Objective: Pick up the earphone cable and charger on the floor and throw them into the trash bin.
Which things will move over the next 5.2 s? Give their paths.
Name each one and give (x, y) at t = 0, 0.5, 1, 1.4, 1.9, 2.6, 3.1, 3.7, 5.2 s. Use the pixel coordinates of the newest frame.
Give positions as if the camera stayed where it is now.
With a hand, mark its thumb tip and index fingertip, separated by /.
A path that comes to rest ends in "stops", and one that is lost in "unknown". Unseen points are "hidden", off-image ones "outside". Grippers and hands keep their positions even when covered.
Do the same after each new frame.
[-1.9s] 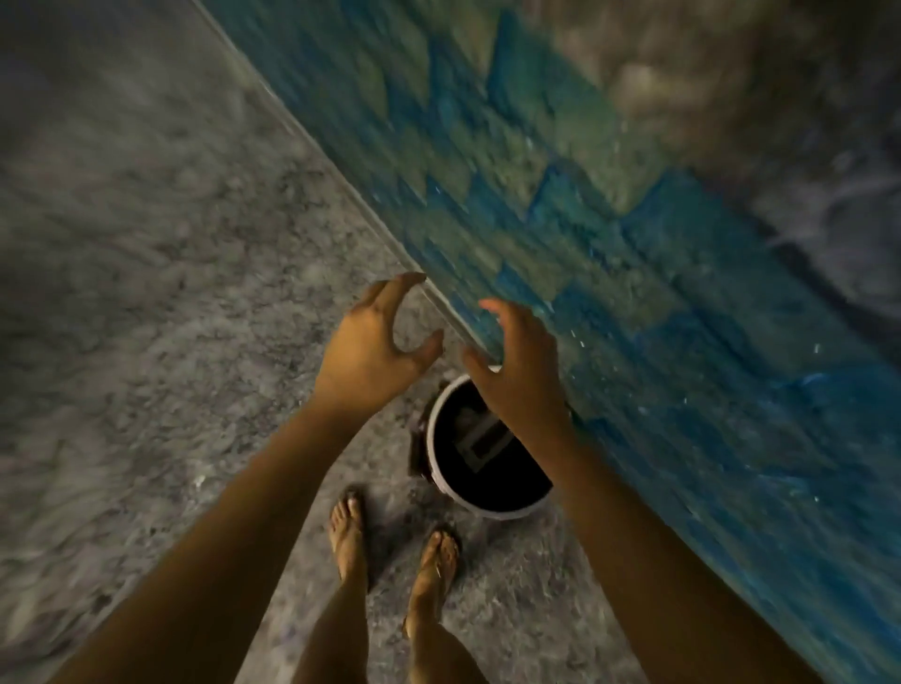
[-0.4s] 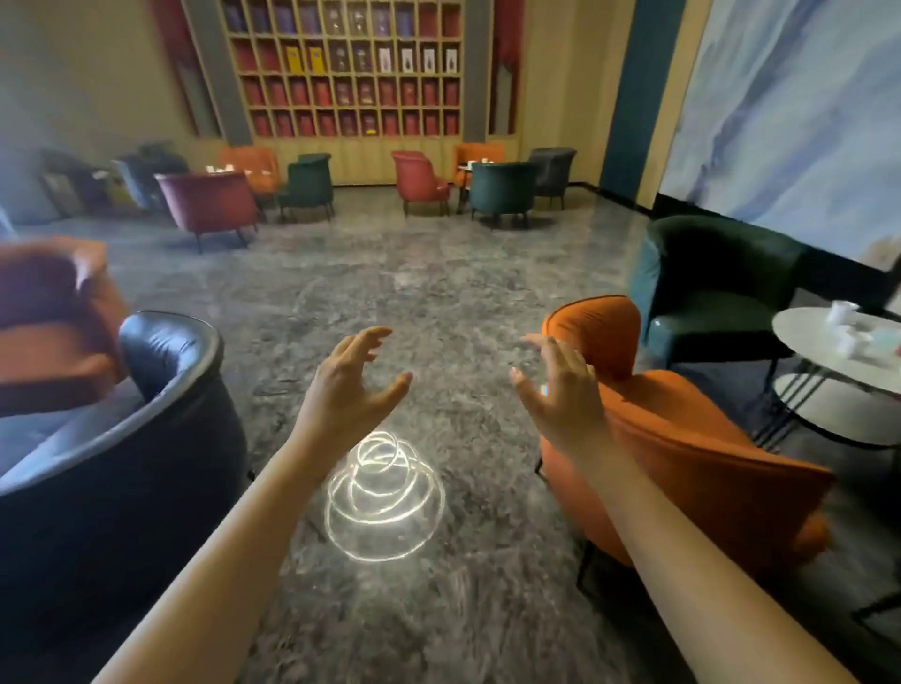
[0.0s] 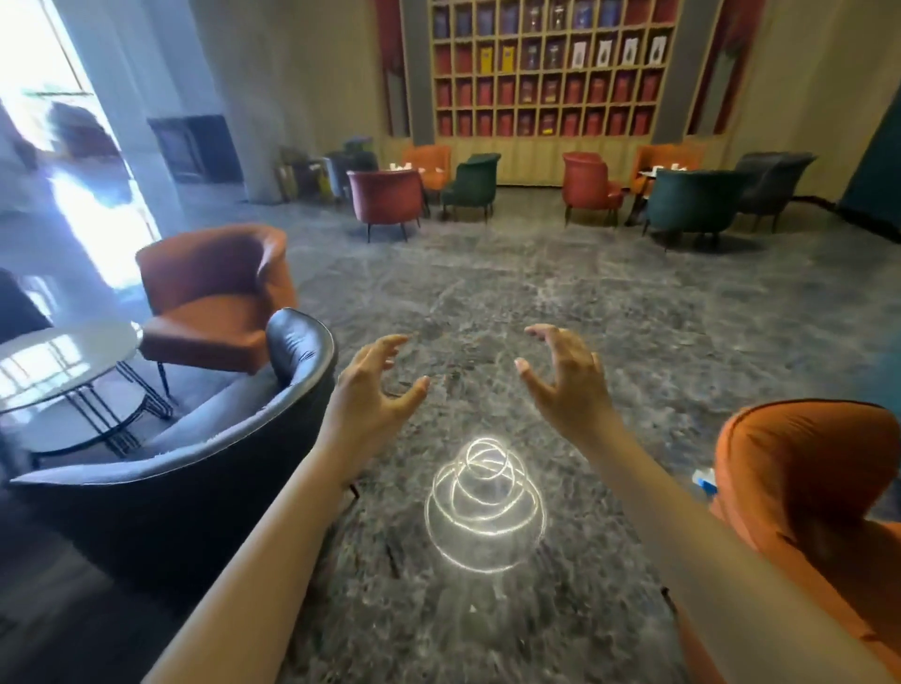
thin white cable pieces: hidden hidden hidden hidden hidden (195, 320) (195, 320) (195, 320) (172, 283)
left hand: (428, 379)/(411, 337) (395, 269)/(382, 249) (352, 232)/(341, 221) (299, 222)/(286, 214) (242, 213)/(230, 208) (192, 226)/(180, 224) (163, 248)/(154, 247) (185, 300)/(178, 300) (167, 273)/(165, 273)
right hand: (517, 358)/(528, 333) (446, 258)/(450, 244) (384, 221)/(383, 211) (324, 211)/(322, 204) (259, 204)/(256, 199) (201, 219)/(196, 217) (176, 248)/(176, 247) (195, 299)/(194, 298) (171, 270)/(169, 269)

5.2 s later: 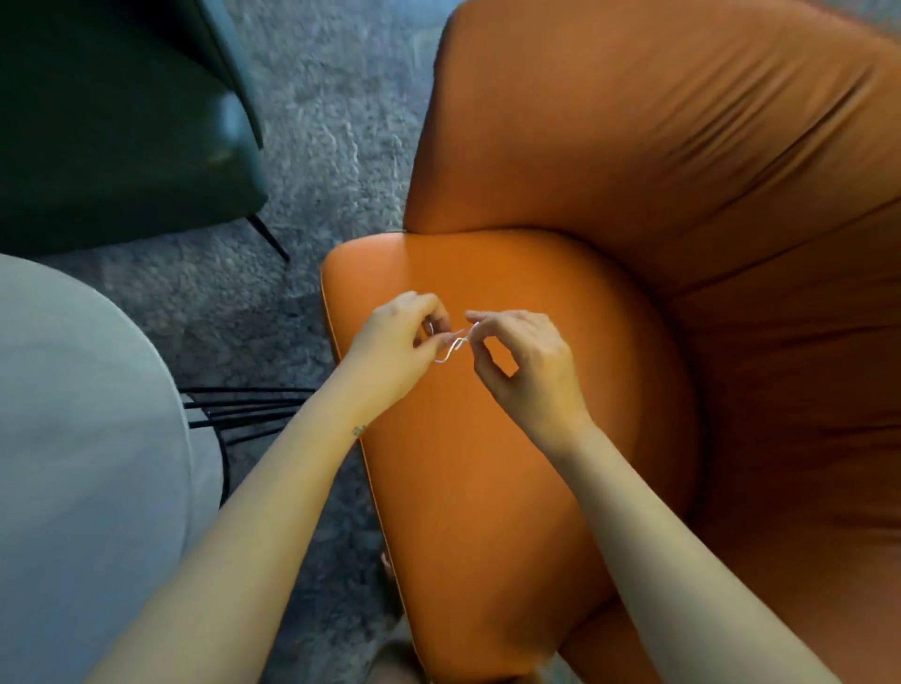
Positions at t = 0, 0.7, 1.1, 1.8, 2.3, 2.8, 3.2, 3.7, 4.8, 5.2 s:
thin white cable pieces: (452, 347) (524, 393) outside outside outside outside outside outside hidden hidden
left hand: (455, 334)/(448, 333) (556, 454)/(558, 454) outside unknown
right hand: (475, 344)/(472, 339) (561, 443)/(581, 456) outside outside outside outside outside outside unknown

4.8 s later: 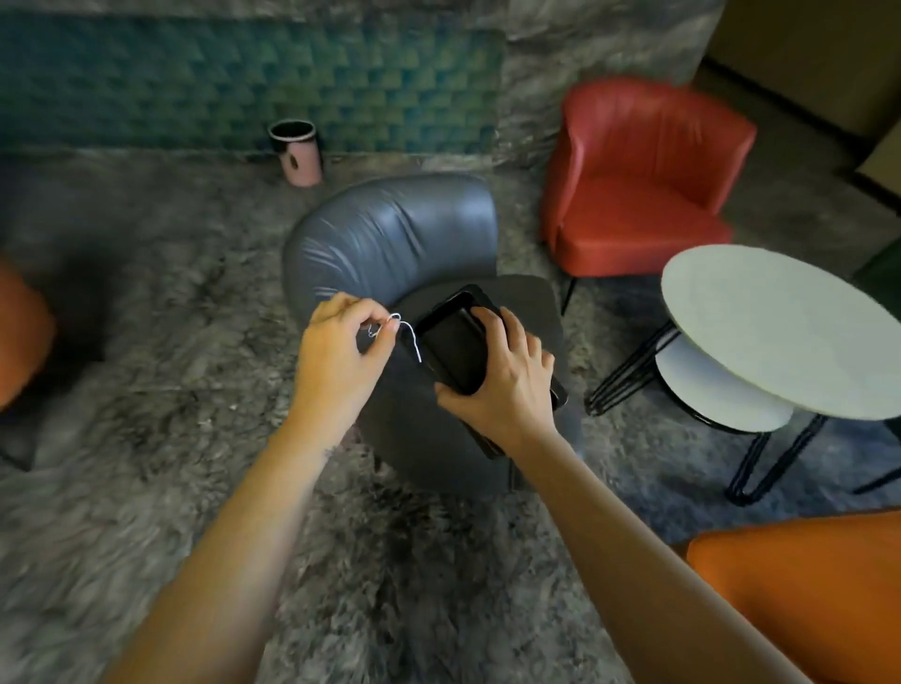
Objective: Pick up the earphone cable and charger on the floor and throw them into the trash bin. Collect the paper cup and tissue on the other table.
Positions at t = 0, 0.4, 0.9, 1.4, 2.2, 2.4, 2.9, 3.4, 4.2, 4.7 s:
thin white cable pieces: (405, 326) (53, 236) outside (9, 14) outside outside (234, 40) (262, 82) hidden hidden
black plastic tray: (469, 353) (144, 250) (1, 125) (56, 24) outside outside (258, 23) (277, 82) hidden hidden
left hand: (391, 315)/(387, 322) (33, 229)/(33, 236) outside outside outside outside (239, 20)/(236, 25) (266, 78)/(265, 82) (269, 81)/(270, 85) (220, 23)/(214, 23)
right hand: (436, 387)/(477, 311) (141, 297)/(163, 212) (7, 165)/(23, 106) (57, 52)/(66, 13) (194, 5)/outside outside (255, 33)/(267, 24) (275, 89)/(286, 85) (278, 86)/(283, 83) (225, 24)/(225, 25)

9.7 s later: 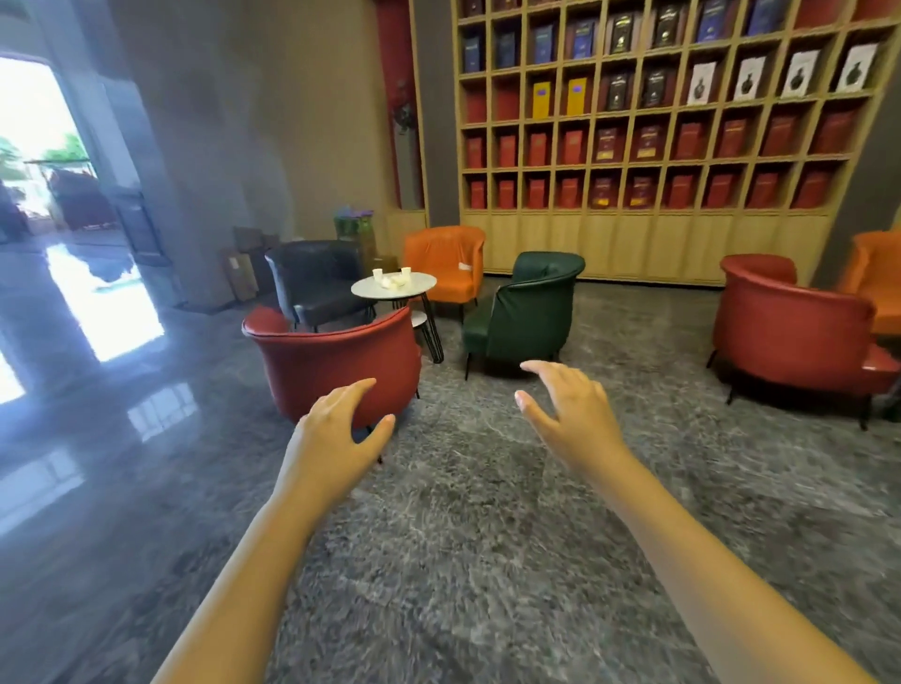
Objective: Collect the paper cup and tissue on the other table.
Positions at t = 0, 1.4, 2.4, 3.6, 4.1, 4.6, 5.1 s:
left hand: (390, 415)/(375, 377) (390, 233)/(388, 236) (397, 228)/(395, 234) (390, 275)/(382, 276) (395, 282)/(384, 280) (391, 280)/(385, 267) (393, 277)/(384, 270)
right hand: (518, 389)/(520, 359) (439, 226)/(439, 234) (416, 227)/(416, 233) (396, 280)/(396, 277) (400, 277)/(397, 276) (395, 266)/(392, 262) (391, 272)/(390, 273)

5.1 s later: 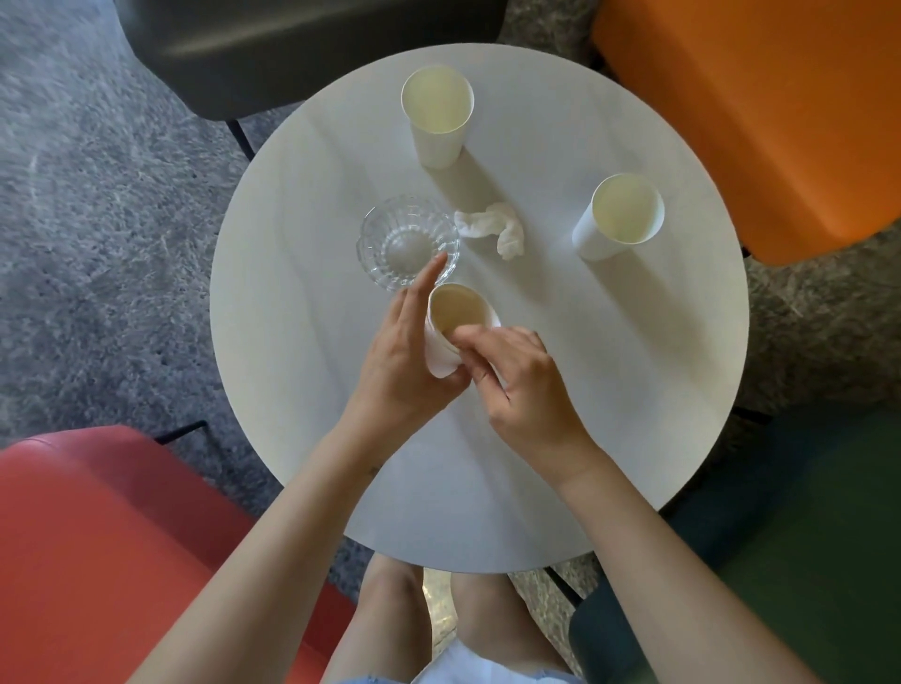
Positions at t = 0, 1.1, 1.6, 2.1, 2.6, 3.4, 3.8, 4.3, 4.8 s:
white paper cup: (445, 355) (438, 355) (438, 355) (438, 355) (438, 355) (438, 355) (438, 355) (430, 341) (442, 309)
white paper cup: (460, 319) (439, 340) (439, 340) (439, 340) (439, 340) hidden hidden hidden hidden
white paper cup: (438, 116) (438, 116) (443, 119) (520, 96) (519, 209) (429, 340) (422, 338) (426, 333) (441, 302)
white paper cup: (619, 216) (619, 216) (613, 222) (543, 205) (519, 267) hidden hidden hidden hidden
crumpled white tissue: (493, 226) (493, 226) (493, 226) (493, 226) (493, 226) (493, 226) (493, 226) (489, 228) (447, 233)
left hand: (472, 359)/(439, 258) (417, 204)/(382, 72) (466, 147)/(436, 64) (555, 132)/(529, 23) (555, 262)/(529, 146) (391, 294)/(398, 264) (403, 298)/(406, 267) (450, 391)/(447, 271) (471, 337)/(449, 260)
right hand: (468, 347)/(455, 340) (561, 206)/(586, 166) (579, 237)/(655, 186) (508, 219)/(603, 142) (469, 247)/(591, 151) (416, 385)/(435, 302) (474, 302)/(482, 246) (502, 264)/(496, 229) (477, 272)/(474, 232)

